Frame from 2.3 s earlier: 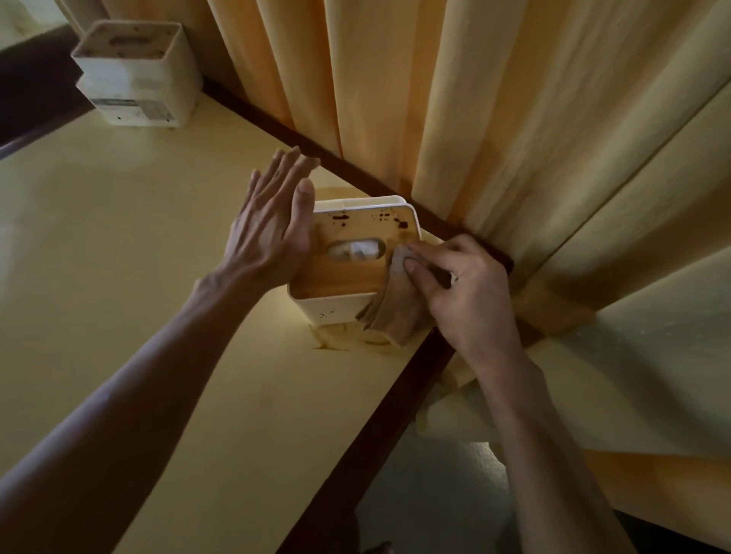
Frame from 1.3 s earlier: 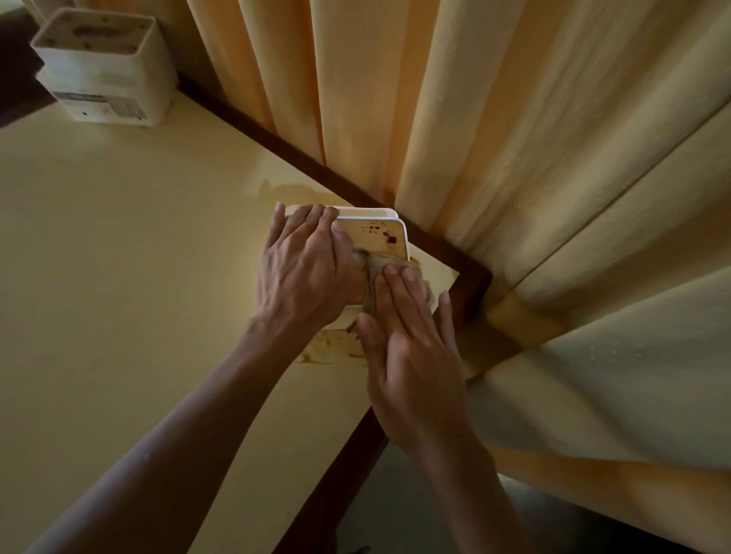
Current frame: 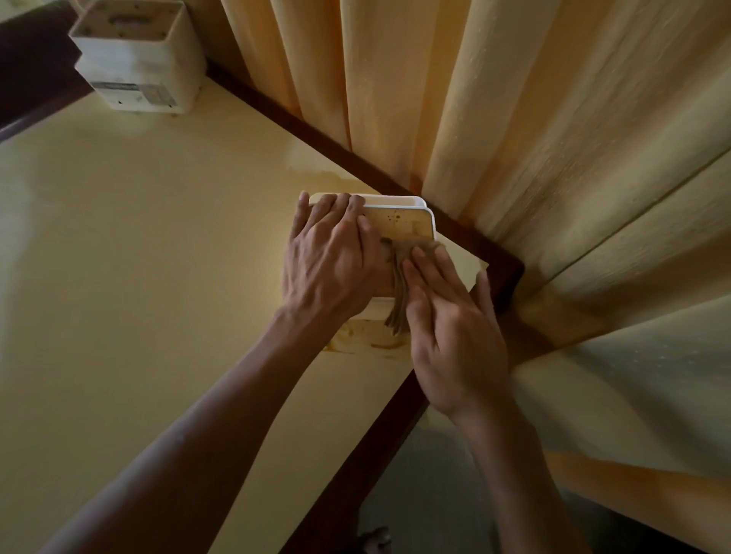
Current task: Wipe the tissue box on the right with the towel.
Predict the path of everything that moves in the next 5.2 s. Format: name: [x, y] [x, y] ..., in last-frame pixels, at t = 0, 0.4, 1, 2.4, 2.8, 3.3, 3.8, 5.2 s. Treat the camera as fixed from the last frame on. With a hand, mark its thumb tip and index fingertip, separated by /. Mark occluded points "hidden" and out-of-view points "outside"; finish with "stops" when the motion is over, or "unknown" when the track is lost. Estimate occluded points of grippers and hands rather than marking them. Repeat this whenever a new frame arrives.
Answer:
small brownish-grey towel: [404, 274] [410, 220] [409, 283] [413, 223] [425, 252] [419, 271] [411, 300] [415, 196]
left hand: [359, 216]/[355, 198] [358, 214]/[355, 199] [359, 213]/[358, 203] [367, 218]/[360, 203] [351, 196]/[346, 171] [327, 224]/[324, 213] [353, 190]/[372, 200] [373, 201]/[377, 179]
right hand: [416, 288]/[406, 252] [410, 245]/[404, 212] [409, 316]/[410, 269] [405, 250]/[409, 207] [449, 203]/[439, 196] [423, 231]/[426, 227] [414, 261]/[411, 246] [396, 218]/[392, 185]

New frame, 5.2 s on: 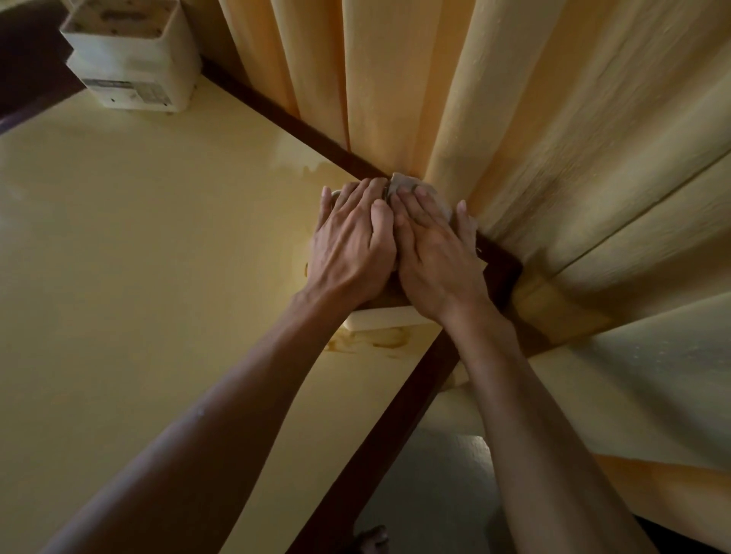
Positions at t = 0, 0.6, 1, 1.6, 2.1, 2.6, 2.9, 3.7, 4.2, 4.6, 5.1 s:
white tissue box with wooden lid: [391, 254] [391, 255] [395, 254] [397, 252] [394, 255] [398, 254] [396, 254] [394, 269] [397, 283] stops
small brownish-grey towel: [418, 196] [432, 270] [424, 200] [442, 287] [424, 205] [438, 284] [441, 244] [411, 236] [434, 239] [428, 279] [404, 352]
left hand: [377, 201]/[379, 179] [369, 204]/[377, 180] [372, 203]/[384, 181] [365, 203]/[378, 180] [372, 204]/[381, 180] [371, 205]/[377, 176] [374, 206]/[379, 179] [398, 202]/[391, 183] [402, 234]/[400, 226] [397, 255]/[398, 258] [372, 365]/[378, 337]
right hand: [399, 218]/[394, 185] [409, 305]/[405, 263] [395, 219]/[391, 188] [406, 317]/[407, 276] [391, 226]/[391, 193] [412, 319]/[407, 275] [402, 269]/[395, 231] [402, 202]/[410, 192] [453, 207]/[456, 190] [462, 260]/[478, 244] [428, 342]/[420, 319]

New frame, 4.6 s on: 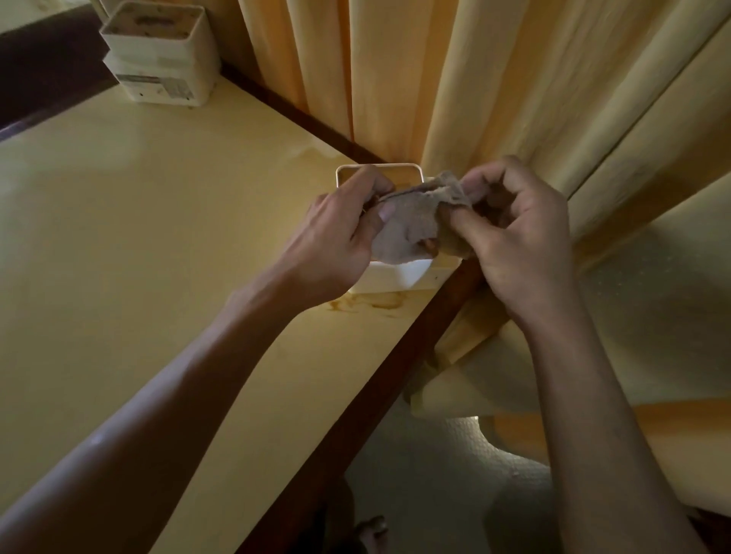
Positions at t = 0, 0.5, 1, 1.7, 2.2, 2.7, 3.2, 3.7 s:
white tissue box with wooden lid: [394, 223] [394, 223] [394, 223] [368, 210] [373, 214] [364, 229] [358, 233] [357, 237]
small brownish-grey towel: [416, 222] [397, 293] [384, 299] [376, 261] [379, 257] [391, 244] [385, 292] [401, 273]
left hand: [390, 200]/[391, 205] [368, 304]/[374, 281] [356, 289]/[368, 275] [372, 240]/[335, 168] [383, 238]/[334, 148] [365, 210]/[327, 165] [392, 199]/[378, 175] [392, 209]/[379, 183]
right hand: [444, 204]/[457, 190] [417, 285]/[410, 263] [417, 294]/[420, 278] [418, 229]/[424, 216] [416, 232]/[424, 220] [384, 257]/[412, 234] [393, 296]/[387, 285] [371, 282]/[408, 255]

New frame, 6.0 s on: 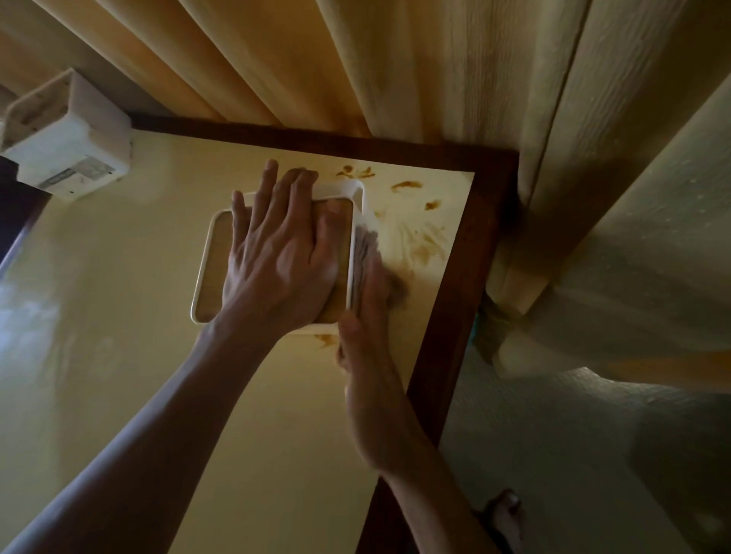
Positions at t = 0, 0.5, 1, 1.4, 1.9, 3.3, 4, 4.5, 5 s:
small brownish-grey towel: [370, 272] [371, 208] [375, 246] [353, 182] [343, 192] [360, 318] [345, 208] [352, 258] [349, 282]
left hand: [330, 198]/[314, 169] [333, 204]/[317, 176] [330, 209]/[313, 181] [324, 195]/[286, 145] [273, 248]/[215, 229] [319, 161]/[289, 133] [315, 167]/[287, 126] stops
right hand: [346, 310]/[355, 267] [358, 206]/[360, 170] [359, 259]/[361, 222] [359, 193]/[346, 167] [355, 182]/[329, 177] [345, 351]/[366, 284] [341, 193]/[333, 175] [355, 262]/[357, 216] [363, 282]/[362, 232]

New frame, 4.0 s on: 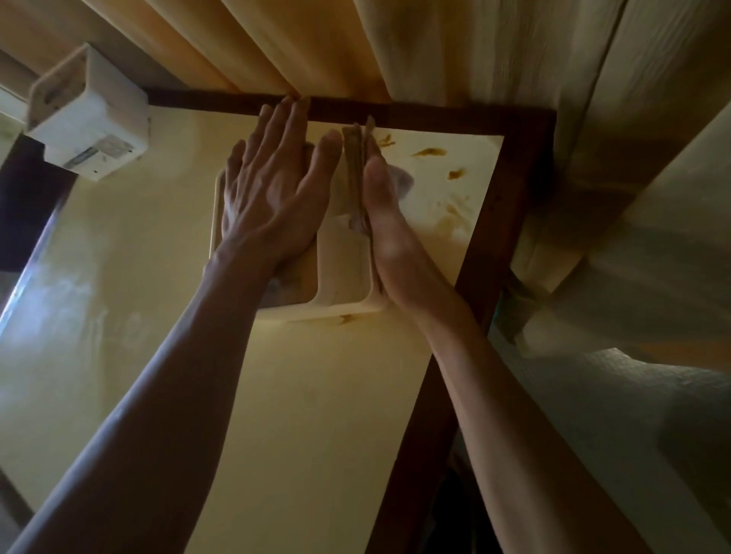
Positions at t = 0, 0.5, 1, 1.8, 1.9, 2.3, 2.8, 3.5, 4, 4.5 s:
small brownish-grey towel: [363, 177] [370, 230] [367, 255] [371, 270] [367, 285] [363, 174] [376, 278] [355, 153] [355, 158] [393, 236]
left hand: [330, 133]/[301, 89] [325, 131]/[295, 85] [326, 135]/[299, 85] [328, 134]/[303, 88] [327, 134]/[303, 89] [323, 134]/[298, 92] [322, 135]/[299, 93] [314, 128]/[300, 93] [293, 213]/[239, 192] [290, 176]/[254, 131]
right hand: [358, 160]/[349, 142] [374, 233]/[375, 185] [382, 254]/[381, 202] [371, 281]/[369, 239] [370, 310]/[368, 251] [369, 159]/[353, 150] [372, 300]/[373, 246] [354, 149]/[336, 138] [352, 160]/[337, 141] [376, 247]/[380, 216]

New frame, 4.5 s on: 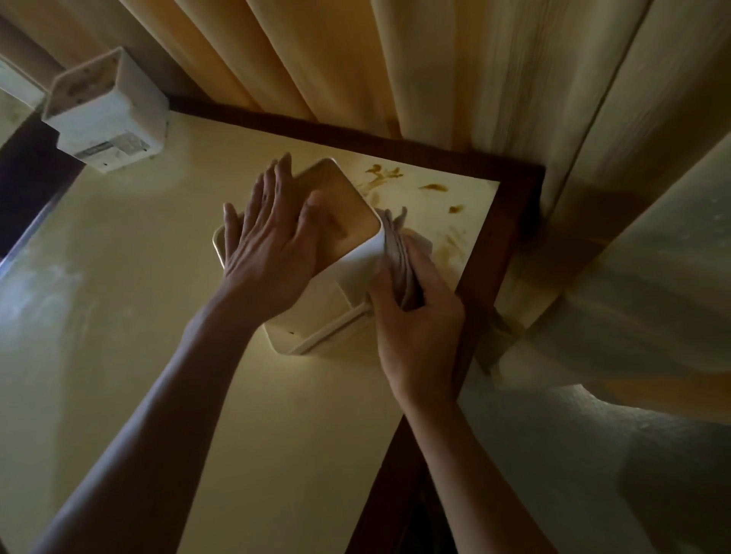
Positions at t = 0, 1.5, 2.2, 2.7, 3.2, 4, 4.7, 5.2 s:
white tissue box with wooden lid: [314, 257] [316, 242] [312, 240] [313, 241] [310, 242] [311, 237] [319, 237] [318, 250]
small brownish-grey towel: [400, 257] [380, 166] [386, 240] [384, 198] [388, 267] [387, 297] [379, 188] [399, 230]
left hand: [315, 193]/[285, 150] [352, 178]/[340, 146] [351, 190]/[341, 158] [349, 170]/[337, 140] [351, 172]/[331, 132] [354, 168]/[334, 135] [304, 165]/[276, 143] [305, 174]/[288, 174]
right hand: [384, 265]/[390, 238] [397, 159]/[353, 176] [397, 239]/[377, 212] [401, 195]/[359, 178] [401, 263]/[379, 233] [393, 321]/[359, 285] [404, 147]/[356, 153] [412, 206]/[382, 185]

